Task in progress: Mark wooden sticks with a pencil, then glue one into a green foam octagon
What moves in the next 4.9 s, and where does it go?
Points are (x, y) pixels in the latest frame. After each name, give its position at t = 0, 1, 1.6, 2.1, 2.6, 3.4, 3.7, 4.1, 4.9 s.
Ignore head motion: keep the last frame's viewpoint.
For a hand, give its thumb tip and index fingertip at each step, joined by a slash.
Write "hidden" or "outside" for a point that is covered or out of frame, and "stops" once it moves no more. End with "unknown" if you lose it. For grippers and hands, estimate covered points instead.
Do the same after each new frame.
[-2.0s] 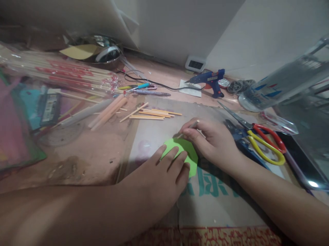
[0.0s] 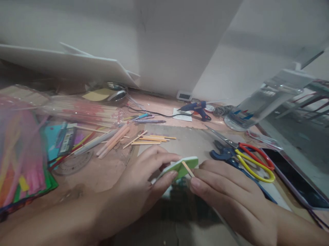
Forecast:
green foam octagon: (178, 168) (173, 181) (173, 181) (173, 182) (171, 179) stops
short wooden stick: (191, 175) (181, 153) (177, 152) (177, 152) (175, 152) (184, 150) (183, 149) (174, 150) (175, 150)
left hand: (175, 168)/(184, 163) (168, 170)/(172, 147) (171, 168)/(174, 147) (179, 148)/(181, 147) (177, 148)/(177, 149) (177, 153)/(185, 131) (181, 153)/(190, 131) (175, 147)/(184, 136) (176, 152)/(189, 135)
right hand: (206, 196)/(186, 186) (179, 151)/(176, 149) (176, 151)/(171, 151) (176, 150)/(173, 151) (182, 206)/(175, 186) (182, 201)/(173, 189) (182, 202)/(173, 190) (182, 201)/(173, 189) (183, 203)/(180, 186)

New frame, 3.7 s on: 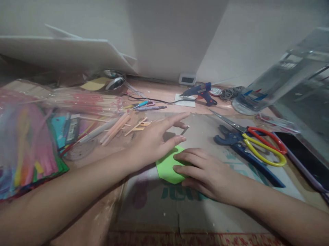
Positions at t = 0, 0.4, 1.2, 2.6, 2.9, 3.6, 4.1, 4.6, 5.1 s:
short wooden stick: (183, 133) (174, 135) (175, 135) (176, 137) (178, 133) stops
left hand: (182, 138)/(191, 114) (175, 132)/(185, 120) (176, 136)/(189, 118) (164, 179)/(172, 174) (169, 182)/(177, 168) (169, 183)/(177, 169) (169, 182)/(178, 168) stops
right hand: (183, 184)/(174, 173) (183, 183)/(175, 172) (184, 185)/(181, 170) (176, 134)/(174, 136) (176, 132)/(173, 134) (175, 133)/(170, 135) (176, 138)/(168, 132) (175, 137)/(167, 136) (176, 138)/(169, 131)

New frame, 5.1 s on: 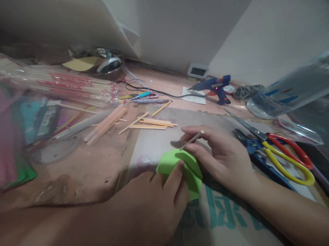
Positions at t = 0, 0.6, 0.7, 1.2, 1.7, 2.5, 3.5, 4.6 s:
green foam octagon: (181, 173) (180, 173) (181, 173) (180, 174) (180, 174) (181, 174) (183, 184) (178, 177)
left hand: (175, 197)/(184, 178) (173, 200)/(183, 180) (173, 200)/(184, 179) (172, 198)/(184, 176) (174, 199)/(184, 179) (174, 198)/(181, 184) (197, 133)/(193, 134) (196, 147)/(197, 131)
right hand: (187, 144)/(179, 134) (185, 144)/(178, 140) (185, 143)/(178, 141) (199, 148)/(209, 106) (195, 151)/(187, 121) (194, 145)/(187, 119) (217, 135)/(229, 83) (191, 210)/(180, 188)

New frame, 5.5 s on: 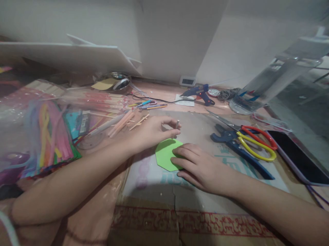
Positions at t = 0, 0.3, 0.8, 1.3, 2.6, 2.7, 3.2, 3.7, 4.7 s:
green foam octagon: (170, 155) (171, 155) (172, 159) (184, 150) (184, 154) (181, 156) (177, 158) stops
short wooden stick: (176, 129) (175, 130) (181, 134) (182, 159) (190, 180) (187, 164) (175, 132) (180, 132) (176, 134)
left hand: (180, 132)/(179, 132) (180, 132)/(179, 133) (182, 136)/(184, 137) (183, 144)/(190, 144) (184, 150)/(190, 144) (184, 145)/(187, 134) (179, 137)/(178, 139) (180, 140)/(180, 139) (171, 172)/(175, 163)
right hand: (178, 175)/(172, 164) (185, 153)/(184, 141) (179, 151)/(182, 155) (188, 148)/(185, 150) (191, 151)/(183, 148) (189, 149)/(179, 144) (184, 149)/(179, 135) (189, 139)/(183, 127) (174, 133)/(172, 138)

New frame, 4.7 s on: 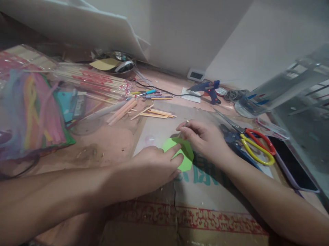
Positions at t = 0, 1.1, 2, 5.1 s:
green foam octagon: (178, 154) (178, 155) (177, 155) (176, 164)
short wooden stick: (183, 129) (187, 129) (185, 127) (174, 164)
blue hot glue gun: (207, 88) (207, 88) (207, 88) (207, 132)
left hand: (172, 168)/(177, 159) (175, 169)/(176, 160) (177, 157)/(174, 136) (169, 160)/(167, 150)
right hand: (181, 128)/(177, 134) (180, 129)/(177, 123) (198, 127)/(193, 117) (197, 149)/(201, 146)

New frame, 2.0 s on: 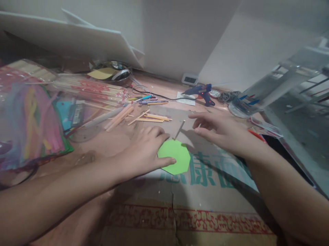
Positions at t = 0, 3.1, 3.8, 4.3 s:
green foam octagon: (174, 157) (173, 166) stops
short wooden stick: (179, 130) (170, 166) stops
blue hot glue gun: (200, 92) (199, 133) (206, 136) hidden
left hand: (173, 160)/(170, 139) (166, 163)/(164, 153) (163, 167)/(161, 154) (164, 169)/(161, 155)
right hand: (191, 129)/(187, 120) (192, 151)/(197, 148) (197, 154)/(207, 151) unknown

